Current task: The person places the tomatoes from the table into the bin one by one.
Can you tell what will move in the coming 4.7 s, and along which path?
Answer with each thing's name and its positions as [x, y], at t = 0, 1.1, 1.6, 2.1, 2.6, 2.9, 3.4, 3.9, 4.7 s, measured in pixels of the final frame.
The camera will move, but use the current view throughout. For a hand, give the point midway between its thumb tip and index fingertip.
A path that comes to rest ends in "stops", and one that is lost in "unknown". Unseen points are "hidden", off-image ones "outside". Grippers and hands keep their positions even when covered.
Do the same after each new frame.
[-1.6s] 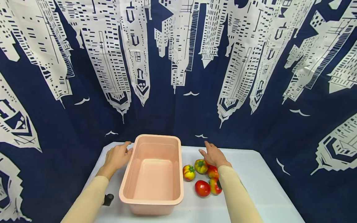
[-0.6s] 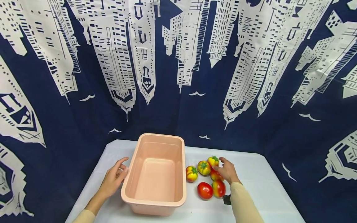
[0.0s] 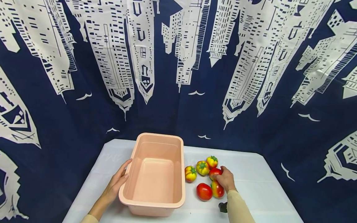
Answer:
red oval tomato: [216, 173] [217, 174] [216, 173] [216, 167] [214, 162] [211, 157] [205, 149] [200, 142] [188, 133]
right hand: [221, 171] [222, 173] [221, 172] [221, 168] [218, 162] [215, 157] [209, 148] [204, 141] [193, 132]

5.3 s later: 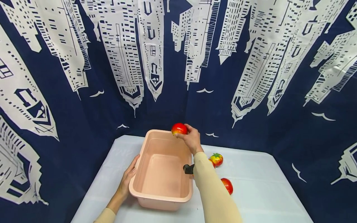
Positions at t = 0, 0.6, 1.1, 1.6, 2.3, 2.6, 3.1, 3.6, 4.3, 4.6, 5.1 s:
red oval tomato: [180, 130] [167, 138] [161, 140] [165, 158] stops
right hand: [184, 129] [170, 137] [165, 139] [169, 138] [174, 133] [181, 129] [197, 126] [206, 137] [213, 154] [215, 159] [213, 163]

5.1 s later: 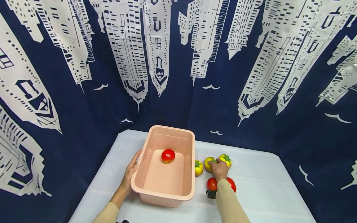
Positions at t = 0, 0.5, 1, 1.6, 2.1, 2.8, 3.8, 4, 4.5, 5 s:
yellow-red tomato with green stem: [211, 164] [208, 163] [206, 163] [206, 161] [207, 153] [206, 145] [196, 132] [192, 130] [179, 131] [176, 132]
right hand: [217, 161] [212, 163] [213, 161] [213, 159] [213, 152] [213, 143] [205, 129] [201, 128] [189, 128] [187, 129]

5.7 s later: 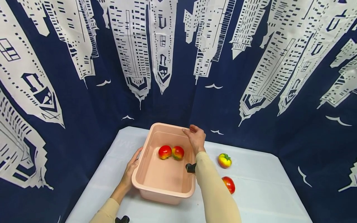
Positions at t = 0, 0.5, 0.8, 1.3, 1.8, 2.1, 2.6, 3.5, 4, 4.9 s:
yellow-red tomato with green stem: [198, 167] [198, 167] [198, 167] [198, 167] [198, 167] [198, 167] [198, 167] [198, 165] [202, 156] [205, 136]
right hand: [191, 127] [196, 123] [201, 123] [206, 129] [205, 143] [204, 149] [202, 160] [202, 159] [207, 150] [211, 129]

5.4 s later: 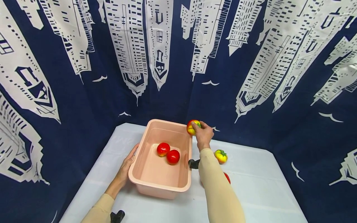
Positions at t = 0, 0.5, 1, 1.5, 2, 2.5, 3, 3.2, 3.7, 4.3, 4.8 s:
yellow-red tomato with green stem: [194, 128] [180, 129] [166, 133] [148, 168] stops
right hand: [201, 122] [187, 123] [170, 127] [164, 129] [177, 130] [198, 125] [210, 135] [212, 140] [226, 145] [230, 154] [228, 157]

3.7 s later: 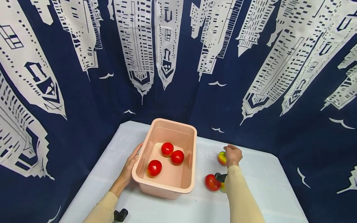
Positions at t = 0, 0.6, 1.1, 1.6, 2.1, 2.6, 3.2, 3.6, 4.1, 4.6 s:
yellow-red tomato with green stem: [223, 159] [223, 159] [225, 158] [223, 158] [224, 158] [221, 151] [219, 145] [219, 139] [217, 135] [211, 129]
right hand: [231, 147] [235, 156] [232, 159] [230, 159] [230, 158] [227, 152] [226, 145] [225, 138] [223, 134] [218, 128]

